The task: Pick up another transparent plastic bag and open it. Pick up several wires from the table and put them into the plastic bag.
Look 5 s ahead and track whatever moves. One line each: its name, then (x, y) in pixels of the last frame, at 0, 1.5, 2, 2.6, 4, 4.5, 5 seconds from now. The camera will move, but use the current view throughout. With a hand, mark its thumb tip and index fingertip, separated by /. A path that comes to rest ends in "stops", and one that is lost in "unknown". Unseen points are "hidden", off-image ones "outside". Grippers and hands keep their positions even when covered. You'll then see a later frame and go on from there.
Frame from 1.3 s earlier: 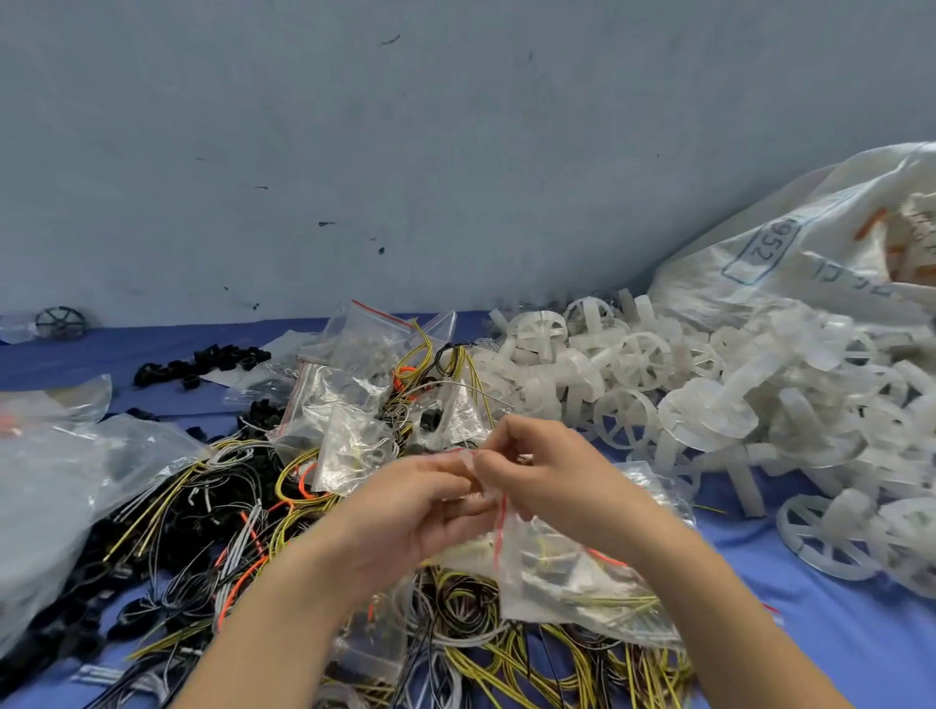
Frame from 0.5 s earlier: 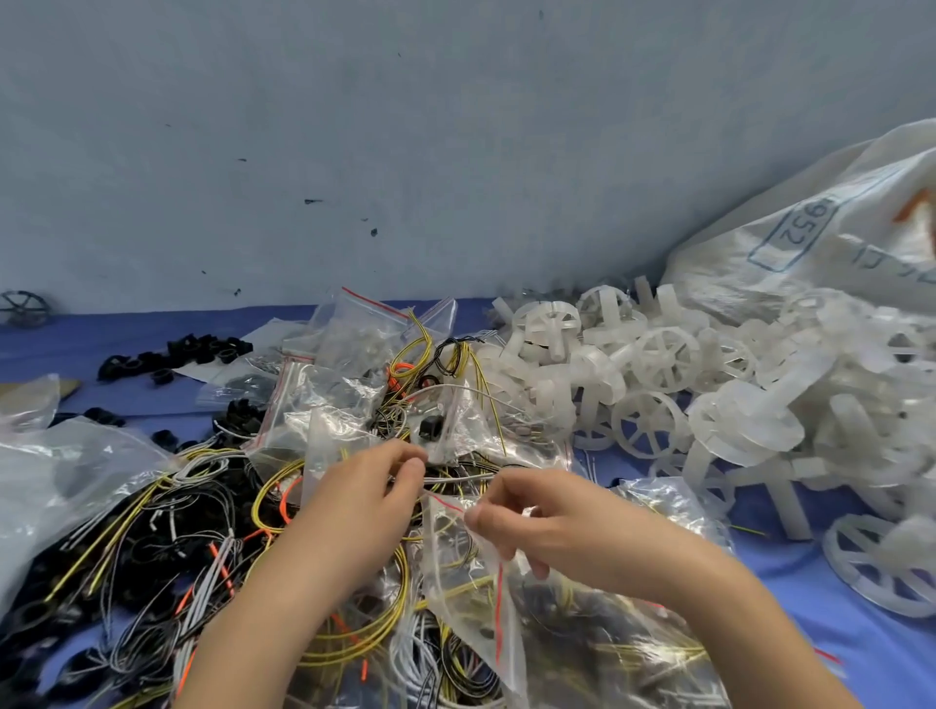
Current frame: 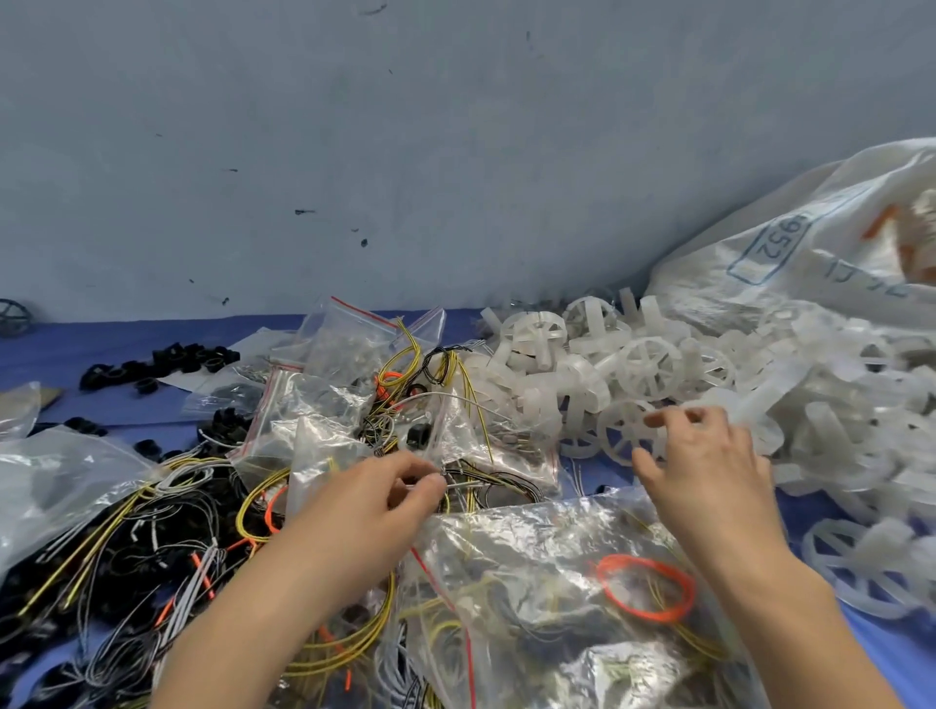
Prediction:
large clear zip bag with red seal: (563, 607) (554, 616) (562, 620) (568, 612) (557, 554) (521, 608) (530, 561)
white plastic wheel: (736, 409) (374, 467) (403, 529) (431, 514) hidden hidden (566, 518)
left hand: (445, 471)/(449, 473) (342, 415)/(362, 441) (382, 481)/(388, 521) (390, 465)/(410, 488) unknown
right hand: (641, 445)/(653, 421) (478, 485)/(407, 499) (446, 515)/(435, 528) (474, 470)/(466, 488) (392, 529)/(369, 543) (457, 446)/(428, 440) (690, 444)/(685, 429)

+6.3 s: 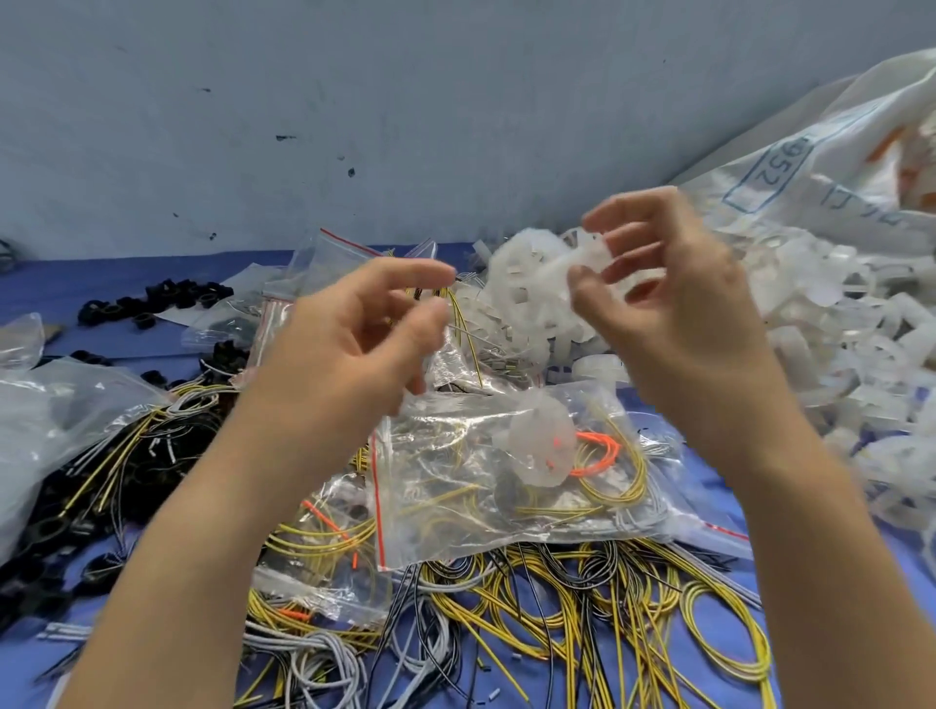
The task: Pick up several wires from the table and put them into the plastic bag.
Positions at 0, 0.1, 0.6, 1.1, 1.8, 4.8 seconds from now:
large clear zip bag with red seal: (505, 475) (505, 475) (505, 475) (506, 469) (483, 490) (514, 467)
white plastic wheel: (538, 439) (538, 439) (538, 439) (538, 439) hidden (558, 437)
white plastic wheel: (535, 285) (498, 298) (333, 384) (367, 449) hidden hidden
left hand: (443, 309)/(458, 281) (508, 354)/(503, 293) (327, 327)/(311, 363) (387, 401)/(371, 450) (430, 449)/(439, 450) unknown
right hand: (571, 266)/(587, 222) (515, 283)/(522, 232) (462, 324)/(449, 299) (548, 411)/(518, 390) (426, 420)/(369, 398) (353, 504)/(328, 526)

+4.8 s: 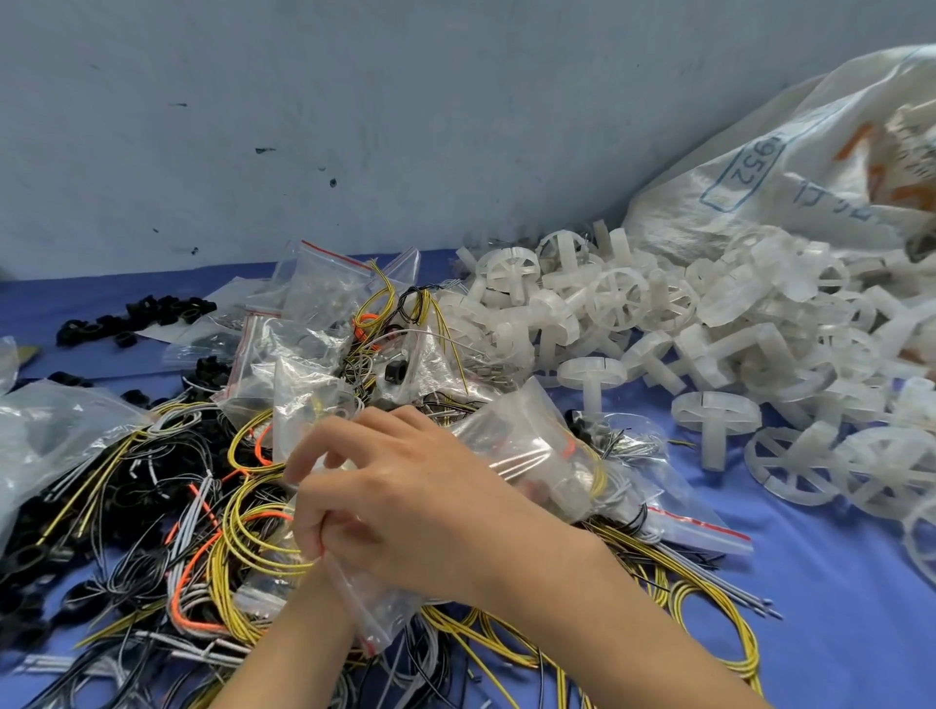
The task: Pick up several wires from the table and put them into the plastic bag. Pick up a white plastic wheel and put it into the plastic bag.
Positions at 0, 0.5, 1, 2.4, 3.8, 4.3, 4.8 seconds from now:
large clear zip bag with red seal: (497, 475) (504, 457) (505, 466) (484, 474) (507, 461) (515, 458) (515, 457)
right hand: (336, 519)/(310, 543) (378, 450)/(341, 441) (437, 419)/(414, 396) (381, 506)/(309, 534) (413, 397)/(403, 424) (386, 445)/(365, 463) (395, 443)/(373, 461)

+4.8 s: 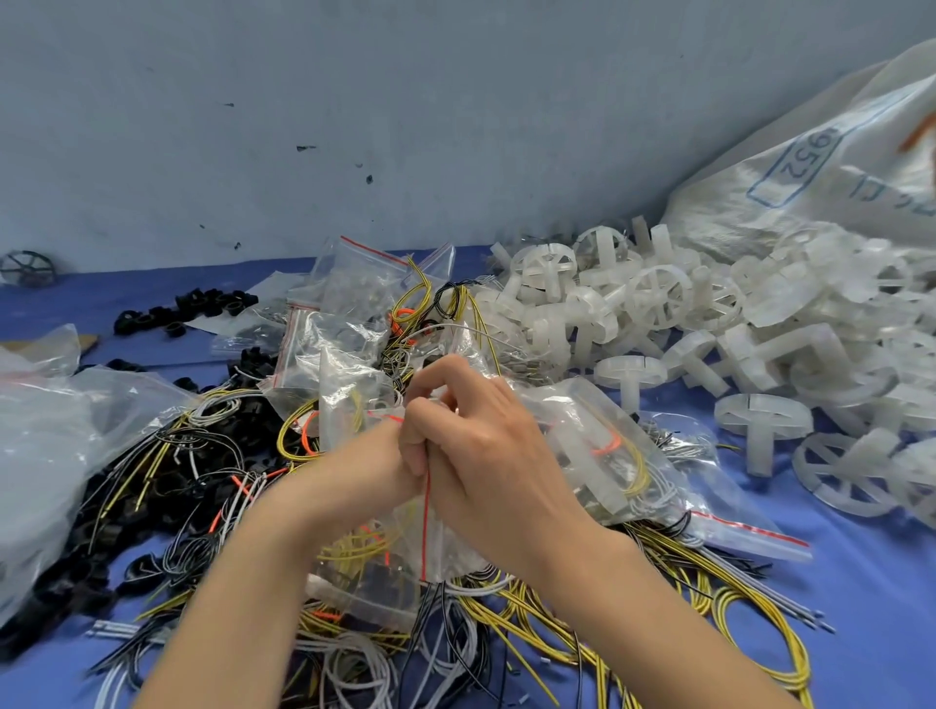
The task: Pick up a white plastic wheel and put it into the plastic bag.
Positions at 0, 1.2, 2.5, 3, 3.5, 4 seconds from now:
large clear zip bag with red seal: (563, 453) (519, 473) (472, 521) (511, 488) (531, 471) (516, 472)
small clear bag of metal parts: (354, 395) (309, 340) (224, 507) (318, 532) (355, 492) (288, 413)
left hand: (432, 459)/(465, 456) (293, 305)/(298, 355) (234, 476)/(267, 482) (336, 484)/(378, 486) (382, 448)/(410, 451) (304, 378)/(324, 397)
right hand: (440, 435)/(418, 452) (430, 432)/(391, 441) (430, 433)/(361, 442) (418, 458)/(413, 506) (422, 442)/(409, 482) (353, 428)/(326, 403)

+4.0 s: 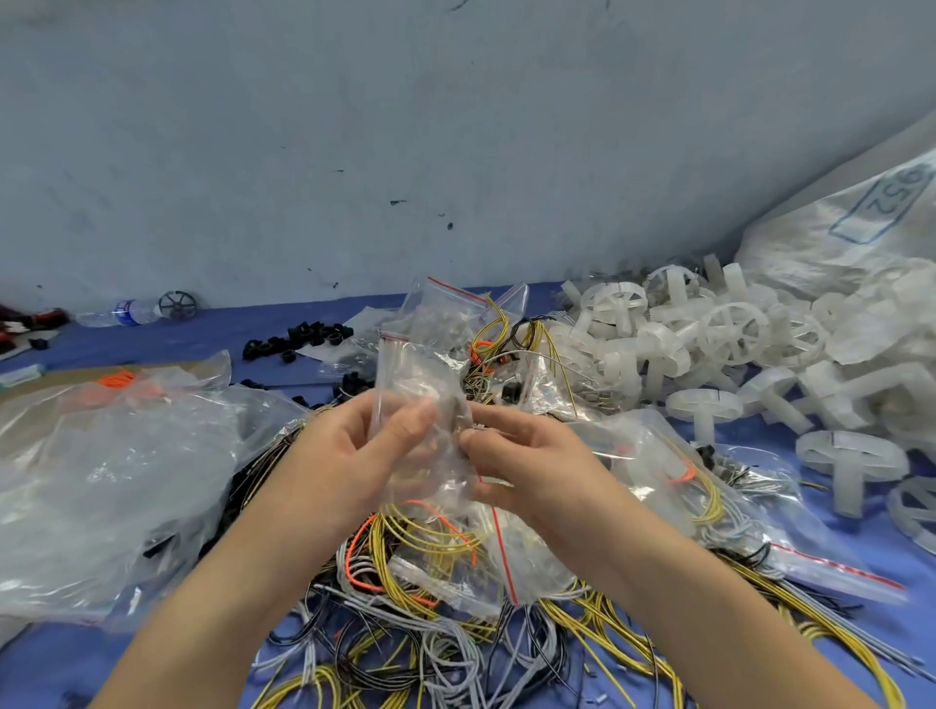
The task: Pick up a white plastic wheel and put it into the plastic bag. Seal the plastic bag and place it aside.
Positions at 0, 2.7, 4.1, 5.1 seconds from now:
large clear zip bag with red seal: (600, 482) (605, 477) (635, 498) (553, 453)
white plastic wheel: hidden hidden (710, 615) (607, 545)
white plastic wheel: hidden hidden (579, 590) (540, 540)
small clear bag of metal parts: (424, 424) hidden (658, 476) (569, 450)
left hand: (436, 398)/(443, 414) (515, 504)/(531, 479) (432, 290)/(445, 299) (434, 356)/(442, 360)
right hand: (457, 442)/(435, 421) (454, 434)/(468, 437) (709, 216)/(700, 207) (594, 343)/(573, 351)

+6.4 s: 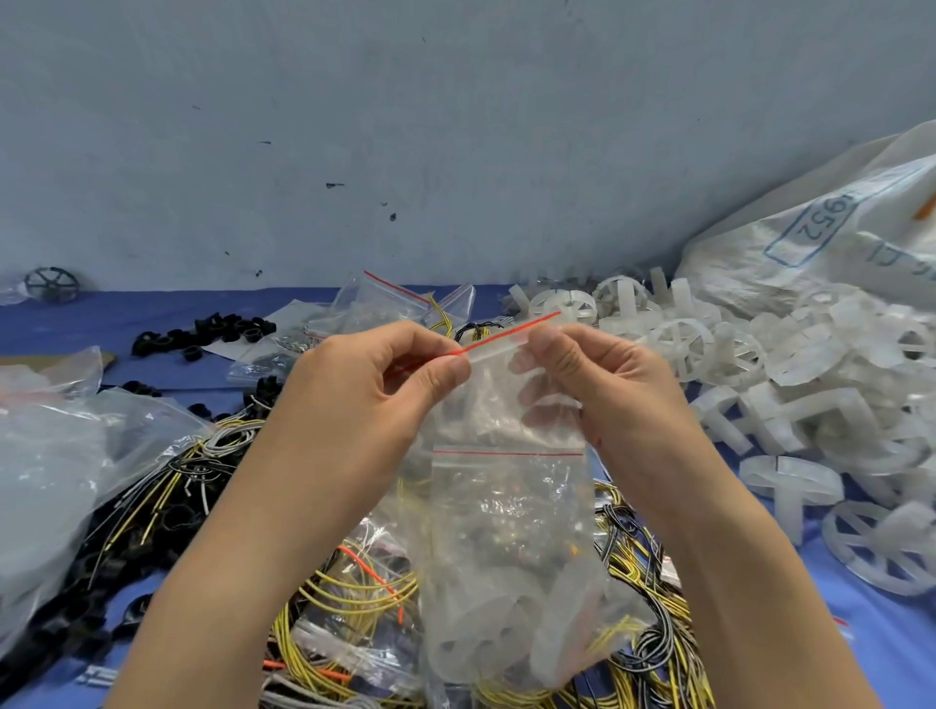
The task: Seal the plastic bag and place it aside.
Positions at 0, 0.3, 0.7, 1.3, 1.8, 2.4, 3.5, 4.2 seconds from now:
large clear zip bag with red seal: (512, 504) (526, 505) (536, 487) (534, 452) (533, 463) (534, 462) (543, 458) (544, 451)
white plastic wheel: (567, 621) (575, 628) (586, 609) (578, 574) (573, 569) (574, 568) stops
white plastic wheel: (483, 626) (494, 622) (505, 597) (498, 552) (495, 543) (496, 551) (497, 546) (494, 542)
small clear bag of metal parts: (507, 515) (531, 515) (550, 494) (553, 467) (538, 500) (542, 487) (558, 480) (559, 473)
left hand: (471, 362)/(475, 368) (469, 380)/(469, 384) (416, 396)/(430, 374) (395, 309)/(415, 340) (457, 300)/(475, 345) (473, 298)/(488, 332) (518, 329)/(520, 362) (497, 318)/(504, 360)
right hand: (532, 334)/(508, 353) (525, 343)/(512, 366) (566, 319)/(543, 339) (613, 294)/(581, 316) (594, 271)/(561, 288) (551, 352)/(534, 337) (552, 338)/(546, 337) (602, 306)/(599, 288)

